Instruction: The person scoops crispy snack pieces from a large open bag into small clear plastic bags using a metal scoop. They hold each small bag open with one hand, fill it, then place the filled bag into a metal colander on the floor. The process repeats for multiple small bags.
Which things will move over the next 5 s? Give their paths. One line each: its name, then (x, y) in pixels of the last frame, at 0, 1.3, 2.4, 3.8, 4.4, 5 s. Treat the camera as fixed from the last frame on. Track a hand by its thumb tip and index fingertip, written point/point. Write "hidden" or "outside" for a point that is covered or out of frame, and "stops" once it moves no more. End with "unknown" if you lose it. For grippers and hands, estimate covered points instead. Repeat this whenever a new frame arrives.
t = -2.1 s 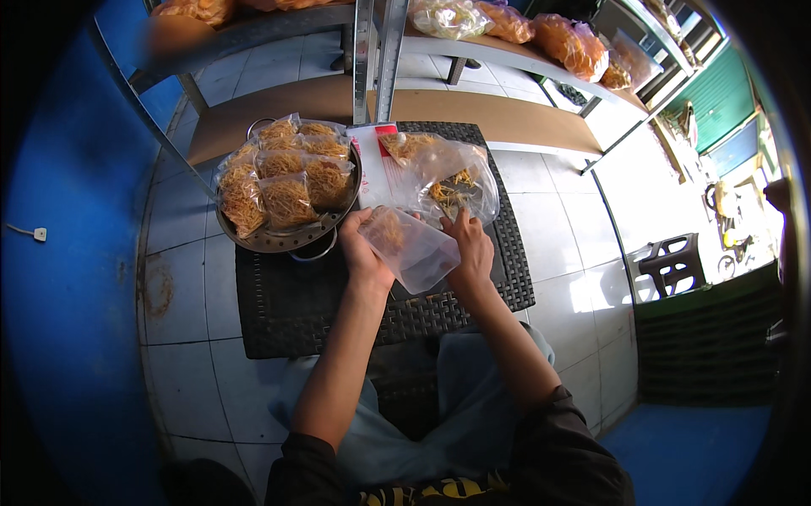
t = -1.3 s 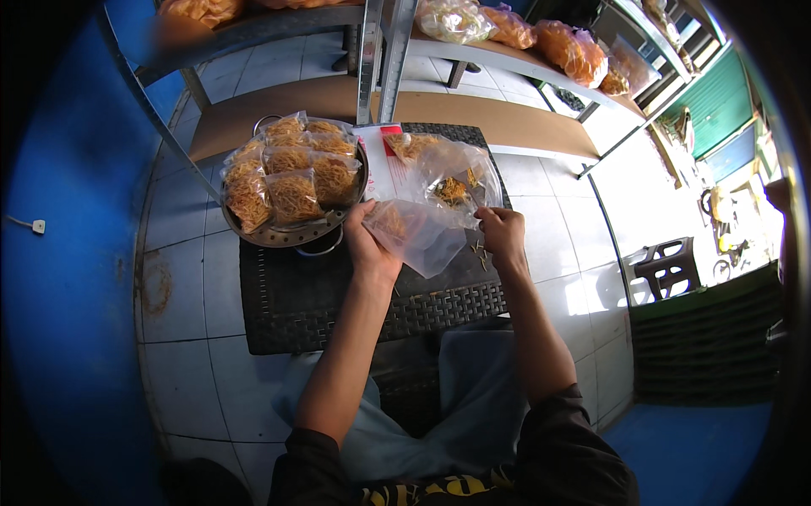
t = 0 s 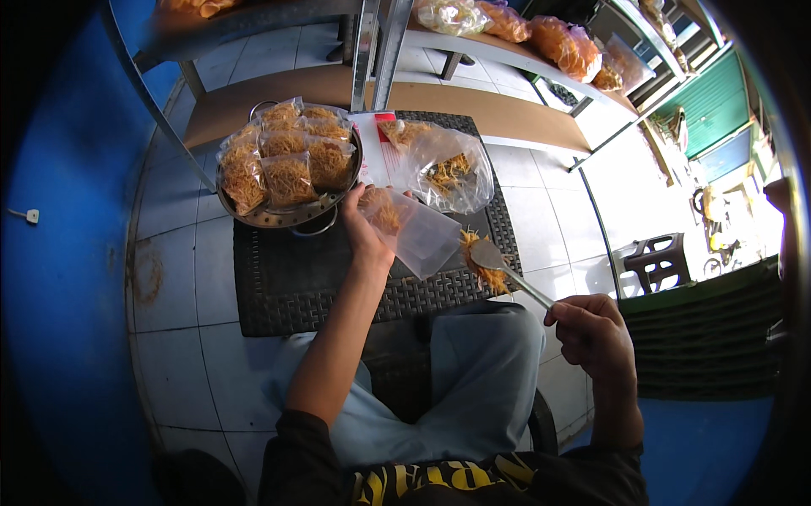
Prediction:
small clear plastic bag: (408, 230) (411, 236) (400, 204) (396, 215) stops
serving tongs (scoop): (517, 278) (484, 299) (483, 209) (454, 190) stops
right hand: (560, 302)/(549, 323) (529, 319)/(522, 337) (534, 236)/(525, 255) (453, 190)/(461, 200) (443, 186)/(449, 201) (459, 191)/(460, 199)

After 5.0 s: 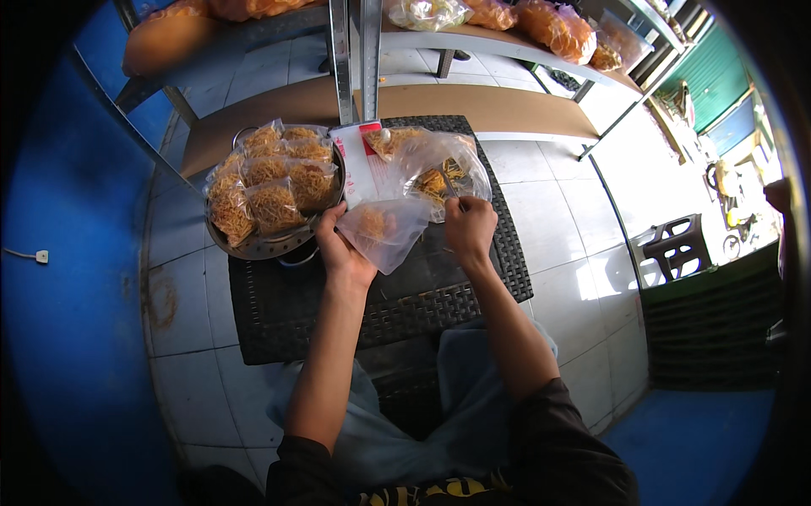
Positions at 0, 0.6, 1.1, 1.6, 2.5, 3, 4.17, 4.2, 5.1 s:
small clear plastic bag: (383, 230) (381, 226) (374, 235) (367, 244) (385, 249) (392, 251) (406, 262) (407, 262) (381, 231)
serving tongs (scoop): (450, 191) (469, 206) (476, 202) (476, 207) (514, 274) (480, 331) (449, 283) (442, 275) (471, 199)
left hand: (339, 202)/(365, 194) (336, 200)/(364, 190) (340, 203)/(369, 195) (332, 206)/(370, 201) (334, 205)/(362, 203) (331, 206)/(364, 202) (354, 205)/(375, 202) stops
right hand: (455, 199)/(457, 206) (480, 206)/(472, 216) (491, 207)/(481, 217) (499, 221)/(489, 232) (554, 297)/(541, 317) (530, 353)/(519, 375) (490, 304)/(489, 327) (483, 295)/(483, 317) (485, 220)/(491, 232)

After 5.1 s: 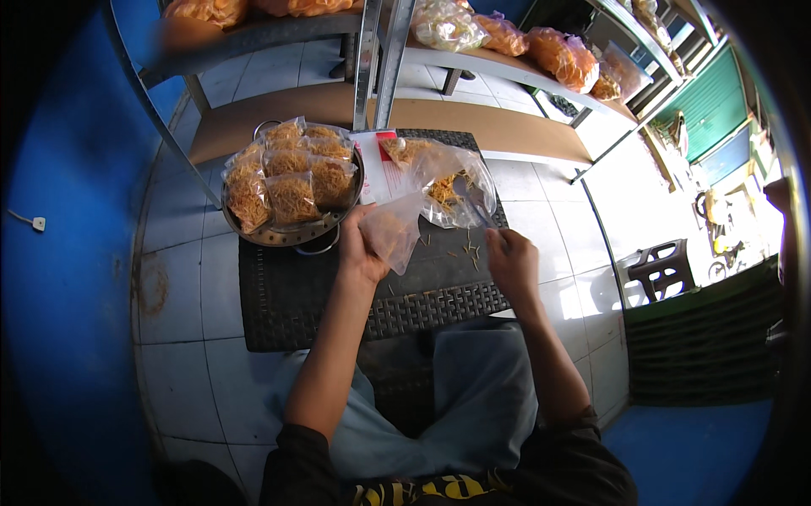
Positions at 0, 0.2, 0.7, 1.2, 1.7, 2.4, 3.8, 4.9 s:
serving tongs (scoop): (478, 209) (458, 208) (448, 190) (467, 202) (492, 226) (502, 297) (477, 230) (455, 197)
left hand: (368, 202)/(394, 205) (366, 201)/(391, 200) (368, 204)/(389, 203) (371, 204)/(385, 204) (360, 204)/(381, 201) stops
right hand: (489, 228)/(492, 240) (459, 224)/(471, 234) (451, 195)/(455, 208) (478, 207)/(473, 214) (517, 245)/(505, 257) (544, 327)/(531, 340) (517, 260)/(514, 263) (449, 189)/(456, 202)

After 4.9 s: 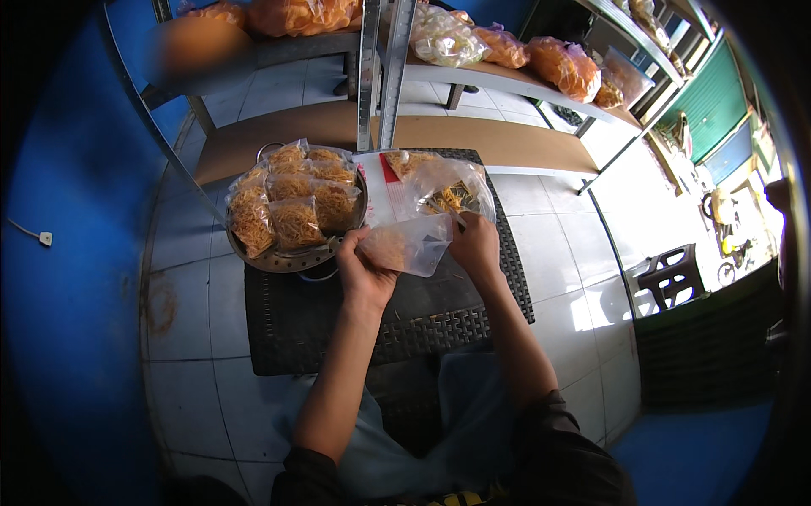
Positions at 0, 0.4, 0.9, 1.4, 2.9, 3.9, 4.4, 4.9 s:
small clear plastic bag: (405, 245) (404, 248) (403, 252) (398, 251) (399, 245) (396, 246) (396, 246) (421, 266)
serving tongs (scoop): (460, 218) (460, 203) (456, 210) (458, 212) (469, 219) (469, 216) (475, 221) (478, 223)
right hand: (454, 210)/(461, 223) (447, 206)/(453, 213) (437, 214)/(447, 219) (449, 214)/(458, 219) (482, 224)/(480, 232) (480, 221)/(474, 229) (486, 222)/(480, 231) (493, 233)/(486, 242)

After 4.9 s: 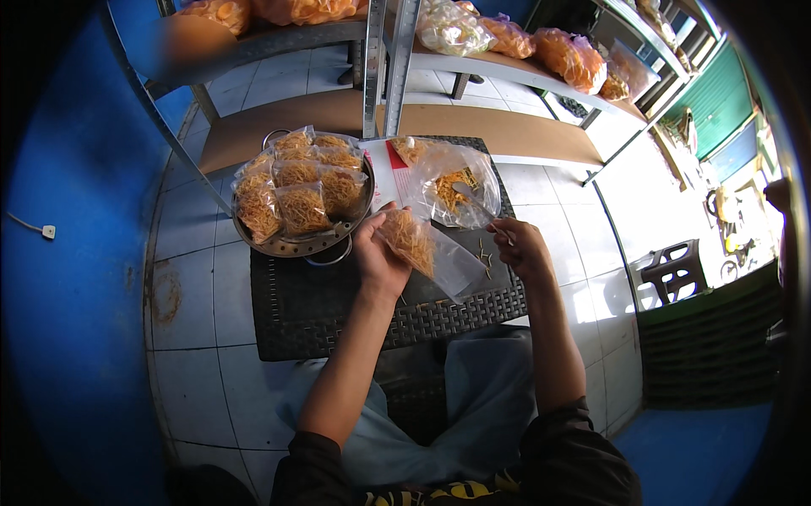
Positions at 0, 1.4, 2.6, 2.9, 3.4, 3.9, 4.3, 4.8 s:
small clear plastic bag: (427, 252) (413, 247) (424, 235) (411, 217) (404, 208) (409, 199) (413, 215) (407, 224)
serving tongs (scoop): (484, 210) (529, 319) (448, 237) (472, 214) (486, 212) (462, 209) stops
right hand: (499, 219)/(491, 229) (572, 344)/(559, 361) (483, 254)/(490, 261) (521, 236)/(522, 246) (506, 235)/(506, 243) (412, 250)/(416, 245) (407, 245)/(414, 245) (470, 212)/(477, 213)

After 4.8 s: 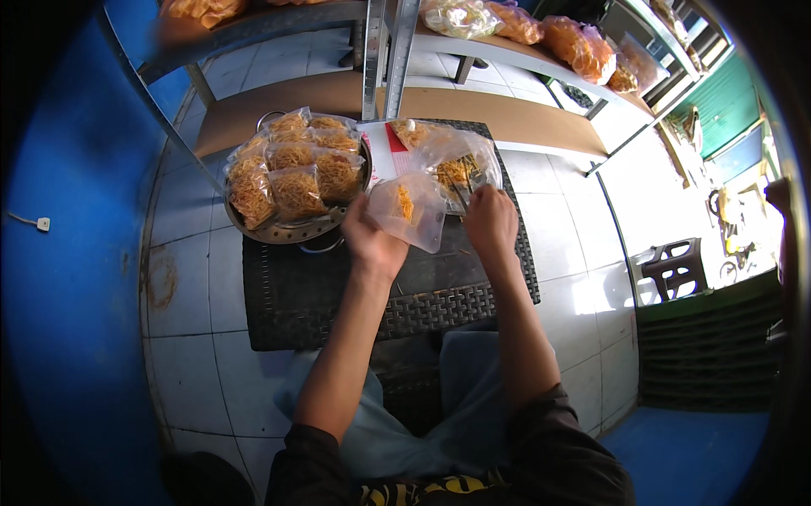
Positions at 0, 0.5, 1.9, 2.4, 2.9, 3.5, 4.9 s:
small clear plastic bag: (405, 210) (406, 229) (418, 240) (420, 243) stops
serving tongs (scoop): (464, 191) (473, 179) (473, 174) (479, 178) (469, 177) (480, 189) (469, 182)
left hand: (361, 192)/(389, 173) (364, 195)/(392, 182) (393, 187)/(419, 170) (392, 188)/(422, 173) (396, 192)/(426, 175) (396, 194)/(426, 176) (391, 196)/(423, 178)
right hand: (472, 199)/(479, 200) (465, 184)/(476, 187) (478, 185)/(478, 199) (484, 195)/(491, 211) (468, 191)/(473, 203) (485, 205)/(493, 220) (467, 188)/(478, 195)

